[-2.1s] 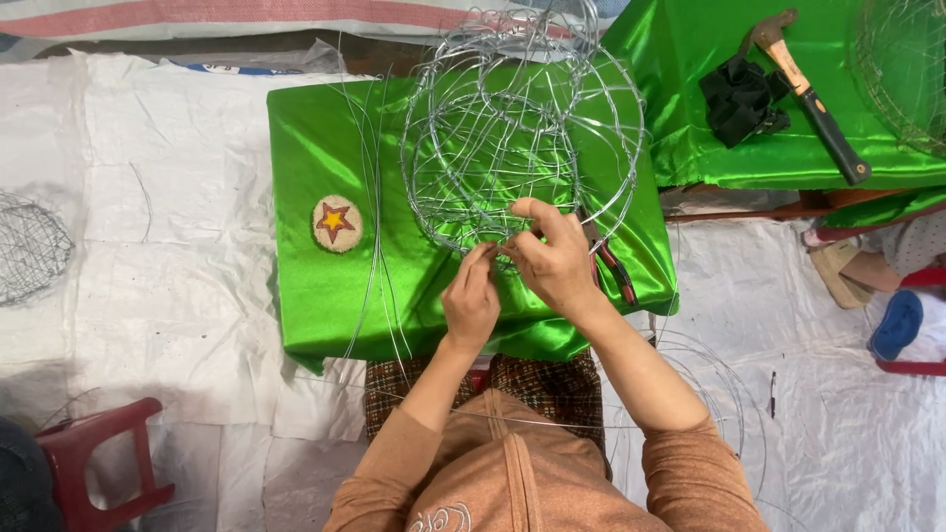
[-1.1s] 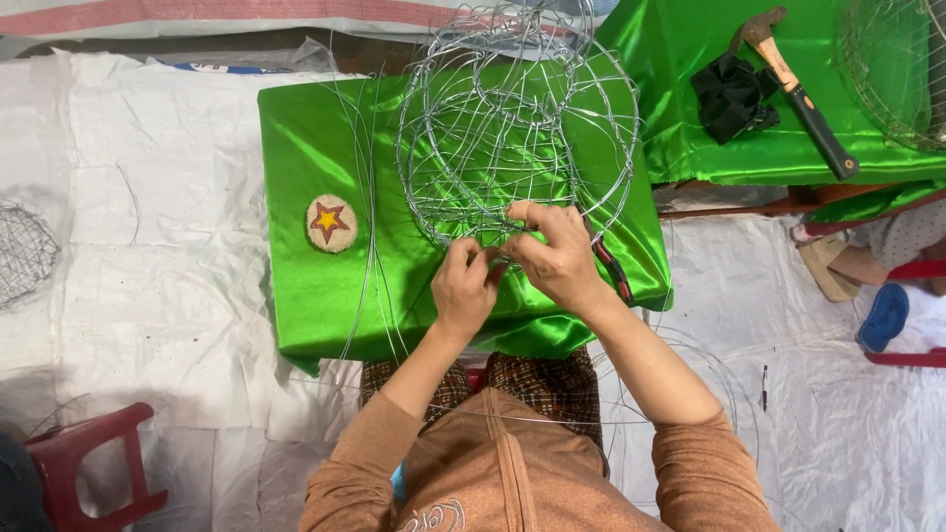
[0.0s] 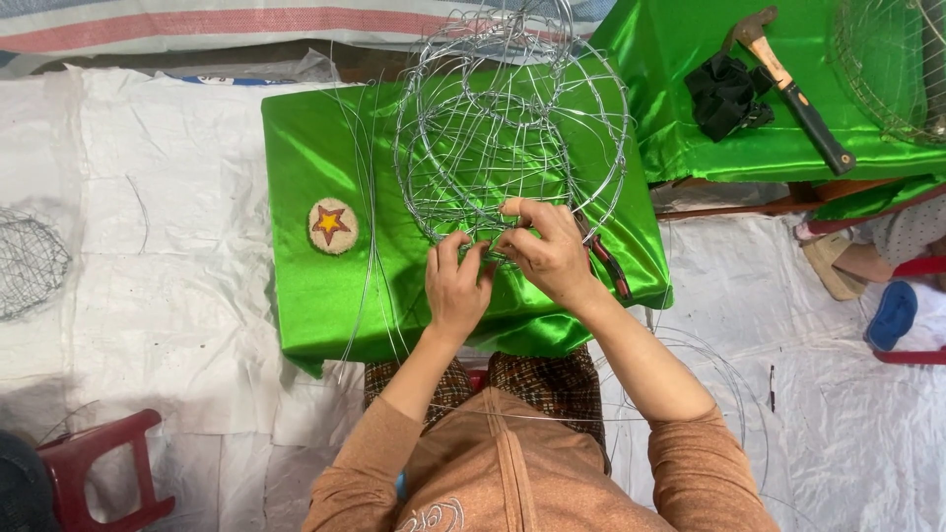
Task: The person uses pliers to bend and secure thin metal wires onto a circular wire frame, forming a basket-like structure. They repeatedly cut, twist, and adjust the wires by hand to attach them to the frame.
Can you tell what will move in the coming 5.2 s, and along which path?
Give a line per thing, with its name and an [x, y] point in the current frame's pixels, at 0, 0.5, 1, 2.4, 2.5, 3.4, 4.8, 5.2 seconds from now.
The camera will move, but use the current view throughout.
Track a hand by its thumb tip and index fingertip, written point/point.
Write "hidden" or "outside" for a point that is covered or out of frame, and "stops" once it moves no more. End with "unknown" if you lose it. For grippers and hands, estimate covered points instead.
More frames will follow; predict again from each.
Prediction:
left hand: [489, 257]/[482, 246] [481, 256]/[490, 245] [490, 250]/[494, 242] [508, 233]/[509, 247] [509, 238]/[511, 242] [506, 239]/[509, 233] [486, 259]/[485, 258] [504, 263]/[492, 253]
right hand: [496, 239]/[507, 242] [493, 243]/[504, 238] [497, 240]/[510, 242] [514, 237]/[519, 232] [515, 235]/[520, 233] [517, 225]/[523, 227] [506, 245]/[510, 249] [509, 247]/[510, 252]

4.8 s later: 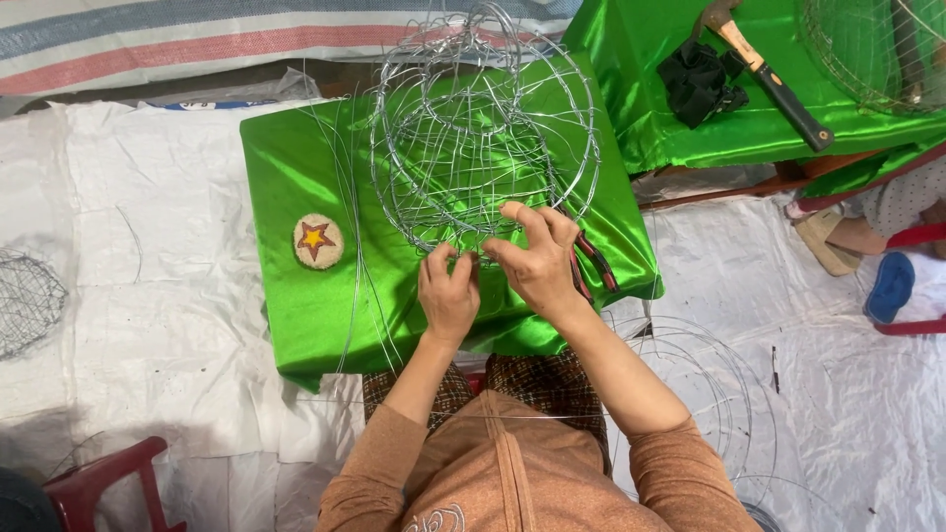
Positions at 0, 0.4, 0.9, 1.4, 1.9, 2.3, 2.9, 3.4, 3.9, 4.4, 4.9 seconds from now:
silver wire basket frame: [485, 139] [485, 138] [488, 134] [491, 133] [494, 133] [493, 127] [494, 136] [501, 141] [514, 131] [516, 117] [510, 109]
left hand: [470, 260]/[469, 259] [489, 263]/[476, 254] [485, 264]/[479, 256] [494, 260]/[497, 258] [491, 256]/[496, 255] [492, 251]/[498, 245] [494, 265]/[501, 249] [495, 272]/[512, 248] [509, 246]/[530, 218] [508, 237]/[527, 206] [499, 220]/[522, 185]
right hand: [485, 244]/[489, 248] [489, 246]/[491, 252] [478, 266]/[487, 266] [507, 283]/[501, 280] [502, 279]/[503, 282] [505, 287]/[492, 270] [510, 306]/[507, 307] [495, 294]/[501, 300] [502, 277]/[504, 279] [499, 255]/[507, 257] [494, 242]/[500, 241]

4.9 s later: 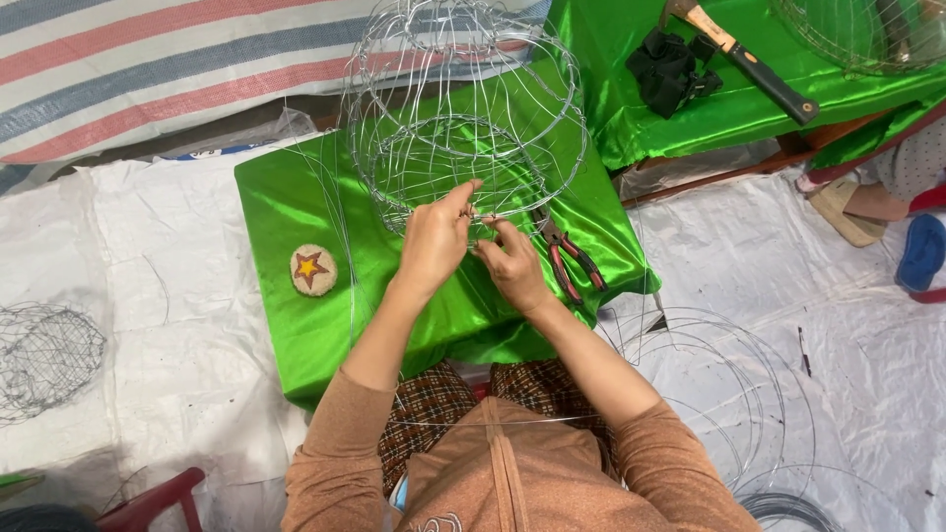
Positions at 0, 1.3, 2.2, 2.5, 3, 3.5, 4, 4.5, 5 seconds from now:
silver wire basket frame: [464, 115] [448, 106] [449, 116] [441, 108] [439, 104] [443, 95] stops
left hand: [463, 222]/[480, 185] [431, 224]/[427, 200] [452, 261]/[454, 249] [453, 242]/[468, 215] [453, 232]/[460, 190] [466, 234]/[462, 178] [460, 235]/[458, 173] [471, 243]/[470, 209] [474, 232]/[456, 223]
right hand: [472, 245]/[478, 244] [466, 246]/[470, 245] [469, 234]/[474, 234] [474, 222]/[477, 227] [470, 225]/[482, 225] [468, 219]/[472, 203] [486, 196]/[486, 180] [477, 215]/[489, 212] [472, 216]/[487, 213]

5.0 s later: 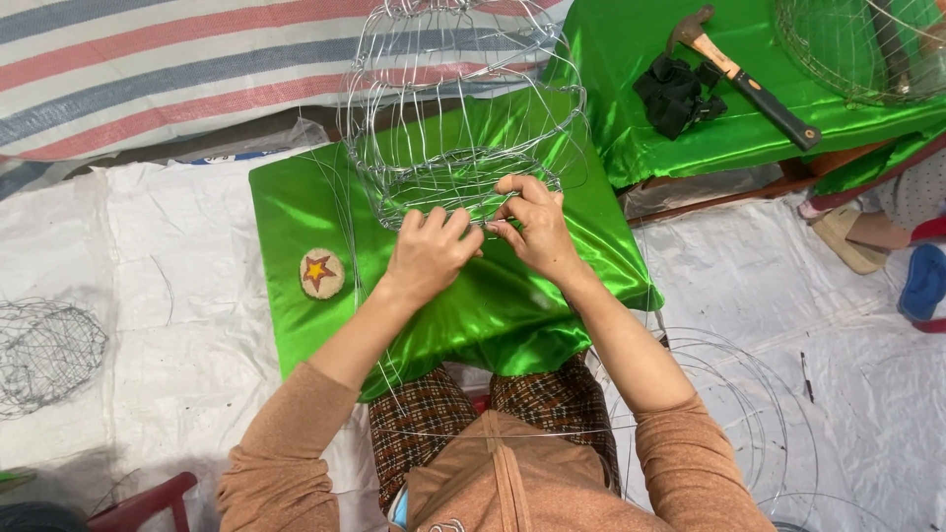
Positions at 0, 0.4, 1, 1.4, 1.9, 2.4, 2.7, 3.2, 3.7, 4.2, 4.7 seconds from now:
silver wire basket frame: [461, 106] [461, 106] [455, 108] [459, 110] [462, 117] [478, 133] [472, 132] [465, 132] [463, 135] [457, 140] [460, 131]
left hand: [486, 242]/[469, 232] [476, 231]/[459, 245] [459, 231]/[458, 228] [461, 225]/[454, 224] [464, 245]/[449, 250] [477, 260]/[467, 269] [477, 261]/[468, 267] [476, 266]/[477, 261] [477, 270]/[487, 260] [478, 267]/[490, 267] [480, 264]/[489, 256]
right hand: [485, 226]/[500, 224] [482, 225]/[496, 224] [477, 230]/[489, 229] [479, 230]/[490, 231] [477, 248]/[484, 241] [471, 278]/[476, 260] [474, 266]/[476, 255] [487, 261]/[482, 249] [491, 263]/[483, 254] [496, 261]/[486, 257] [569, 272]/[577, 268]

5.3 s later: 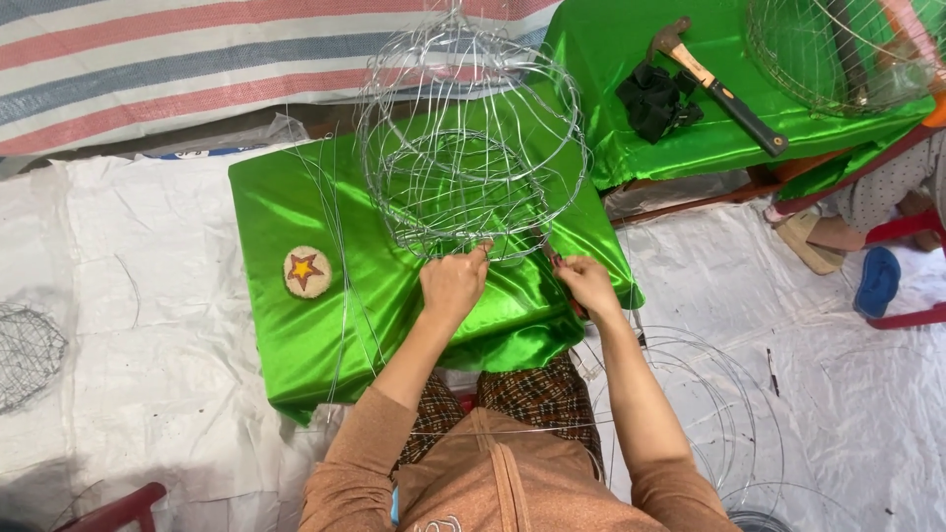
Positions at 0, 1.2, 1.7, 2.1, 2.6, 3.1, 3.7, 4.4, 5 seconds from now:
silver wire basket frame: [471, 136] [461, 159] [459, 160] [455, 159] [459, 150] [431, 132] [450, 135] [434, 149] [447, 174]
red and black handled pliers: [560, 270] [516, 319] [516, 321] [502, 313] [515, 298] [514, 267] [492, 312] [487, 328] [482, 349]
left hand: [484, 264]/[484, 258] [473, 284]/[476, 281] [470, 292]/[473, 299] [474, 289]/[477, 305] [475, 282]/[474, 304] [456, 246]/[469, 251] [451, 247]/[454, 261] [436, 277]/[441, 276] [431, 304]/[425, 295]
right hand: [551, 273]/[557, 272] [534, 336]/[528, 331] [533, 341]/[530, 336] [525, 354]/[522, 354] [541, 315]/[542, 308] [537, 269]/[541, 277] [504, 344]/[495, 332] [505, 356]/[498, 344] [489, 367]/[475, 356]

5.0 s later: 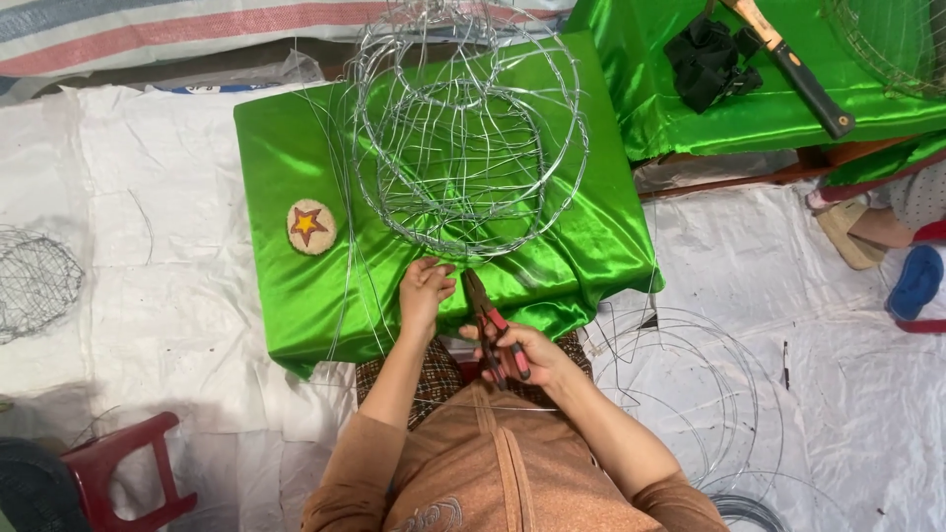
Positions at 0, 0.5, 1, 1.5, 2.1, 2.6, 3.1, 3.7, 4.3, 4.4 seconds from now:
silver wire basket frame: [469, 130] [477, 134] [471, 138] [464, 142] [485, 128] [482, 129] [484, 123] [496, 116] [493, 103] [493, 103]
red and black handled pliers: [491, 322] [497, 308] [497, 305] [496, 298] [513, 319] [538, 314] [621, 215] [547, 198] stops
left hand: [441, 270]/[435, 259] [451, 250]/[441, 254] [450, 256]/[443, 256] [452, 265]/[445, 262] [447, 244]/[445, 243] [455, 240]/[461, 256] [453, 241]/[458, 242] [477, 226]/[479, 243] [486, 224]/[493, 238] [489, 223]/[496, 236]
right hand: [496, 343]/[483, 329] [508, 330]/[492, 317] [507, 326]/[493, 314] [496, 330]/[496, 331] [521, 359]/[509, 346] [534, 360]/[527, 345] [611, 246]/[623, 228] [609, 187]/[631, 168] [534, 177]/[554, 134] [532, 213]/[552, 194]

